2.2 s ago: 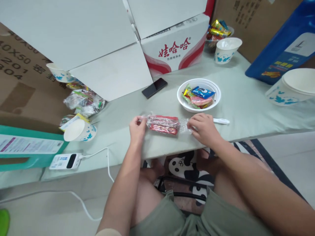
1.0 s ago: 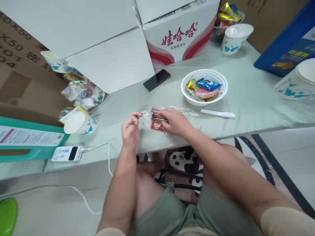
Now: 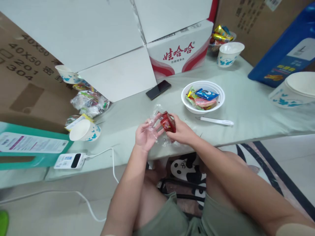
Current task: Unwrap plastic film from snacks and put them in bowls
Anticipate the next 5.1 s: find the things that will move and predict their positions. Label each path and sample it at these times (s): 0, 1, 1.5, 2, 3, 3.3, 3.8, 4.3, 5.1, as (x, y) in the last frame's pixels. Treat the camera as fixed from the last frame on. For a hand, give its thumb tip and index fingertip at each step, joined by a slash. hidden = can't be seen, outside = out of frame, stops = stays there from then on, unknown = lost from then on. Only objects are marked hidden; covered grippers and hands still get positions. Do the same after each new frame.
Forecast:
bunch of red snack stick packets: (167, 123) (208, 92) (195, 90) (197, 93) (199, 87) (199, 95) (198, 92) stops
large clear plastic film: (158, 126) (158, 135) (156, 138) (159, 136) (162, 132) (162, 133) (156, 145) (167, 140) (172, 143)
small paper bowl with blue leaf print: (300, 87) (300, 87) (300, 87) (300, 87) (300, 87) (300, 87) (300, 87) (300, 87) outside
left hand: (150, 123)/(150, 125) (138, 110)/(139, 117) (139, 110)/(139, 115) (142, 108)/(141, 114) (148, 106)/(146, 113) (147, 107)/(146, 112) (154, 110)/(153, 115) (155, 121)/(148, 120) (162, 115)/(157, 114)
right hand: (167, 133)/(166, 115) (202, 92)/(205, 85) (192, 101)/(193, 90) (189, 84)/(189, 72) (195, 75)/(193, 66) (195, 79)/(197, 81) (170, 130)/(172, 107) (179, 119)/(183, 120) (295, 97)/(294, 89)

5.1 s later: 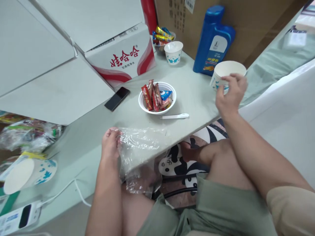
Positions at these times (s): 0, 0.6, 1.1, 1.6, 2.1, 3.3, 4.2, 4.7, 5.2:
large clear plastic film: (141, 154) (149, 154) (148, 158) (149, 163) (135, 177) (144, 155) (151, 146) (149, 142) (148, 141)
small paper bowl with blue leaf print: (229, 72) (224, 75) (220, 74) (227, 62) (116, 112) (125, 127) stops
left hand: (122, 129)/(117, 130) (129, 122)/(124, 123) (121, 130)/(117, 129) (115, 134)/(112, 133) (107, 137)/(107, 141) (96, 136)/(96, 140) (121, 148)/(118, 146) (104, 138)/(111, 145) (113, 145)/(116, 134)
right hand: (220, 87)/(219, 81) (227, 86)/(221, 89) (223, 88)/(219, 86) (221, 81)/(223, 74) (133, 126)/(128, 129) (148, 144)/(151, 142) (165, 122)/(168, 120) (173, 111)/(170, 120) unknown

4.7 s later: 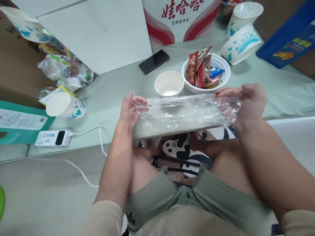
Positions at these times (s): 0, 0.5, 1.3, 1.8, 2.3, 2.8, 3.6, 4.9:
large clear plastic film: (186, 111) (181, 112) (181, 127) (180, 103) (178, 104) (178, 110) (176, 114) (175, 114)
left hand: (140, 92)/(143, 102) (147, 102)/(150, 93) (164, 107)/(172, 104) (163, 102)/(149, 90) (170, 118)/(167, 106) (166, 113)/(166, 112) (170, 112)/(167, 109) (171, 118)/(171, 113)

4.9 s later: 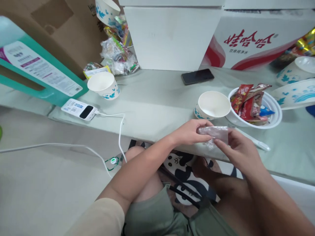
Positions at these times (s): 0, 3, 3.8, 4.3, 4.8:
large clear plastic film: (214, 135) (187, 96) stops
small green and white snack packets: (132, 66) (132, 66) (132, 66) (137, 68) (203, 122)
small clear plastic film: (130, 64) (130, 64) (130, 64) (135, 66) (204, 121)
left hand: (214, 139)/(214, 133) (167, 90)/(163, 96) (147, 91)/(144, 95) (142, 90)/(140, 93) (207, 131)/(204, 110)

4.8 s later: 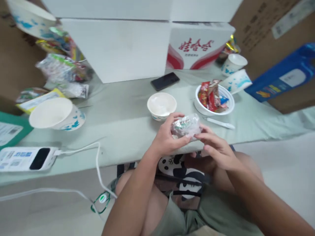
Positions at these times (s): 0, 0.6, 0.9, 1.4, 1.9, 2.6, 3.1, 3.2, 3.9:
small green and white snack packets: (186, 126) (183, 126) (189, 128) (188, 129) (189, 129) (189, 127) (192, 127) (192, 128) (197, 134)
small clear plastic film: (187, 125) (183, 126) (189, 128) (188, 129) (189, 128) (189, 126) (191, 126) (191, 127) (190, 132)
white utility knife: (220, 123) (219, 123) (219, 124) (217, 124) (209, 127) (211, 132) (227, 129) (227, 127) (235, 130)
left hand: (192, 136)/(184, 117) (191, 132)/(183, 112) (194, 130)/(194, 120) (193, 128)/(184, 113) (198, 132)/(188, 113) (196, 132)/(188, 115) (198, 136)/(196, 120) (197, 133)/(195, 125) (187, 123)/(183, 123)
right hand: (202, 142)/(195, 135) (222, 127)/(219, 126) (220, 129)/(217, 129) (217, 128)/(216, 127) (214, 131)/(210, 129) (216, 135)/(208, 134) (229, 133)/(225, 131) (229, 130)/(227, 127) (208, 138)/(205, 137)

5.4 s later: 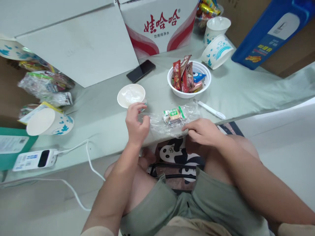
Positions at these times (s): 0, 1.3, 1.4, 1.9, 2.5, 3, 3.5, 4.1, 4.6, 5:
small green and white snack packets: (174, 116) (174, 115) (178, 112) (184, 112) (202, 69) (182, 72) (184, 75) stops
small clear plastic film: (171, 123) (171, 129) (171, 127) (169, 125) (175, 119) (175, 119) (172, 117) (181, 119) (173, 118) (171, 124)
left hand: (148, 115)/(148, 109) (158, 111)/(157, 114) (154, 110)/(153, 114) (151, 111)/(153, 111) (147, 111)/(146, 113) (150, 110)/(148, 113) (153, 108)/(149, 112) (170, 122)/(165, 111) (159, 103)/(157, 105) (159, 117)/(144, 103)
right hand: (190, 130)/(183, 132) (177, 122)/(173, 109) (179, 119)/(175, 108) (178, 117)/(177, 106) (205, 66)/(210, 61) (187, 73)/(186, 58) (174, 145)/(166, 133) (190, 131)/(179, 126) (193, 147)/(177, 132) (199, 132)/(189, 132)

